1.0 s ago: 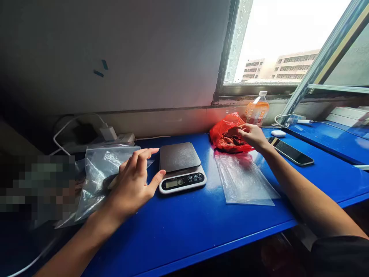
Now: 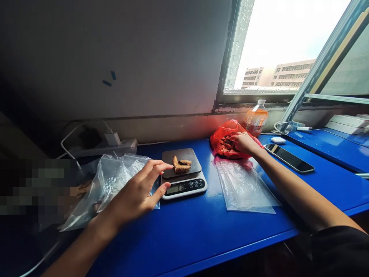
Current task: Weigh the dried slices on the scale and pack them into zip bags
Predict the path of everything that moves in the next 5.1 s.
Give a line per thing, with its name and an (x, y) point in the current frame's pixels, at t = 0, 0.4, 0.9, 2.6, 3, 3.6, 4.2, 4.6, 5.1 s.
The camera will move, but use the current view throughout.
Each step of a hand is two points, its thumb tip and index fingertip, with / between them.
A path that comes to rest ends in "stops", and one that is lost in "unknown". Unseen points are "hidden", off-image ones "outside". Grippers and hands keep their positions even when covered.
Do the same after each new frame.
small brown dried slice: hidden hidden hidden hidden hidden hidden (238, 131) (200, 152) (192, 159)
left hand: (169, 182)/(173, 168) (165, 182)/(166, 163) (157, 185)/(162, 166) (159, 189)/(164, 170) (159, 188)/(163, 170) (160, 190)/(164, 172) (160, 191)/(164, 173) (159, 192)/(157, 169) (157, 194)/(156, 176)

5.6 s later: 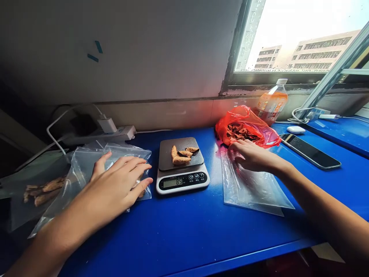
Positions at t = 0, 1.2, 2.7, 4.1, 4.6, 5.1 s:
left hand: (149, 177)/(151, 169) (152, 179)/(156, 170) (147, 186)/(151, 172) (147, 190)/(152, 175) stops
right hand: (237, 159)/(231, 155) (231, 153)/(229, 154) (258, 130)/(254, 129) (230, 132)/(231, 134) (224, 129)/(224, 128) unknown

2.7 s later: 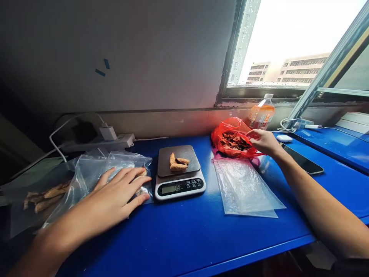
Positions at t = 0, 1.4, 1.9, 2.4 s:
right hand: (251, 139)/(247, 138) (226, 140)/(227, 142) (220, 137)/(220, 137) unknown

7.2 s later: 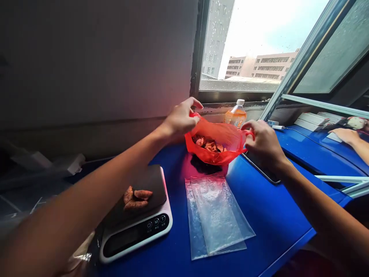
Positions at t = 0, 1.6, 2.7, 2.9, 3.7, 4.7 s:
red plastic bag: (215, 143) (212, 170) stops
left hand: (196, 124)/(200, 115) (121, 223)/(128, 190) (73, 247)/(87, 228) (70, 256)/(89, 237) (67, 247)/(88, 232) (70, 260)/(93, 251)
right hand: (246, 139)/(239, 136) (220, 154)/(214, 154) (201, 184)/(204, 195) unknown

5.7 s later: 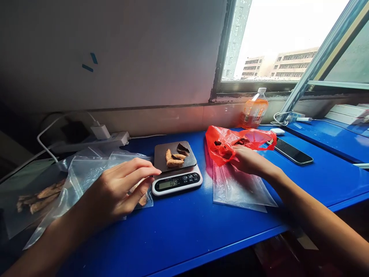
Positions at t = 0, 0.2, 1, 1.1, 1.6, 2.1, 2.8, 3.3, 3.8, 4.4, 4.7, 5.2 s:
clear zip bag: (243, 185) (242, 185) (202, 219) (165, 228) (142, 241) (132, 209) (139, 233) (143, 241) (143, 245) (136, 249) (143, 250) (142, 240)
left hand: (146, 177)/(158, 175) (145, 178)/(157, 176) (140, 178)/(154, 172) (140, 172)/(153, 163) (170, 186)/(168, 181) (117, 150)/(123, 148) (158, 191)/(162, 195) (162, 196)/(163, 202) (160, 195)/(160, 202) (154, 195)/(159, 203) (151, 201)/(158, 210) (163, 246)/(171, 200)
right hand: (231, 158)/(225, 161) (230, 156)/(224, 159) (196, 162)/(194, 160) (183, 166)/(182, 162) (168, 183)/(175, 177) (173, 174)/(180, 172) (159, 195)/(167, 176) (154, 202)/(165, 188) (162, 195)/(170, 205) (163, 205)/(164, 205) (156, 222)/(160, 213) (160, 256)/(144, 195)

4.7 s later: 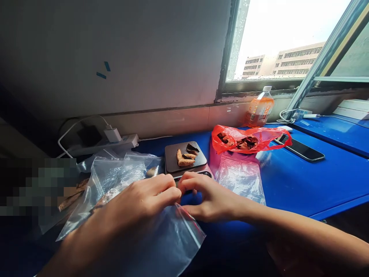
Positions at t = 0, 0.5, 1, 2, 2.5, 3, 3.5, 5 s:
bunch of tan dried slices: (185, 159) (185, 159) (185, 159) (191, 139) (174, 215) (174, 215) hidden (167, 197)
dark dried slice: (192, 148) (192, 148) (192, 148) (196, 137) (182, 221) (182, 221) hidden (172, 199)
clear zip bag: (164, 242) (164, 233) (140, 200) (150, 200) (136, 257) (136, 264) (128, 265) (162, 182)
left hand: (169, 197)/(175, 205) (185, 237)/(190, 194) (164, 205)/(157, 148) (173, 191)/(162, 148) (178, 186)/(171, 154) (180, 193)/(166, 203) (177, 191)/(169, 201) (151, 142)/(147, 133)
right hand: (175, 216)/(177, 208) (181, 248)/(163, 191) (188, 169)/(185, 147) (195, 134)/(195, 135) (176, 158)/(174, 168) (211, 158)/(209, 163) (177, 213)/(170, 216) (191, 153)/(192, 147)

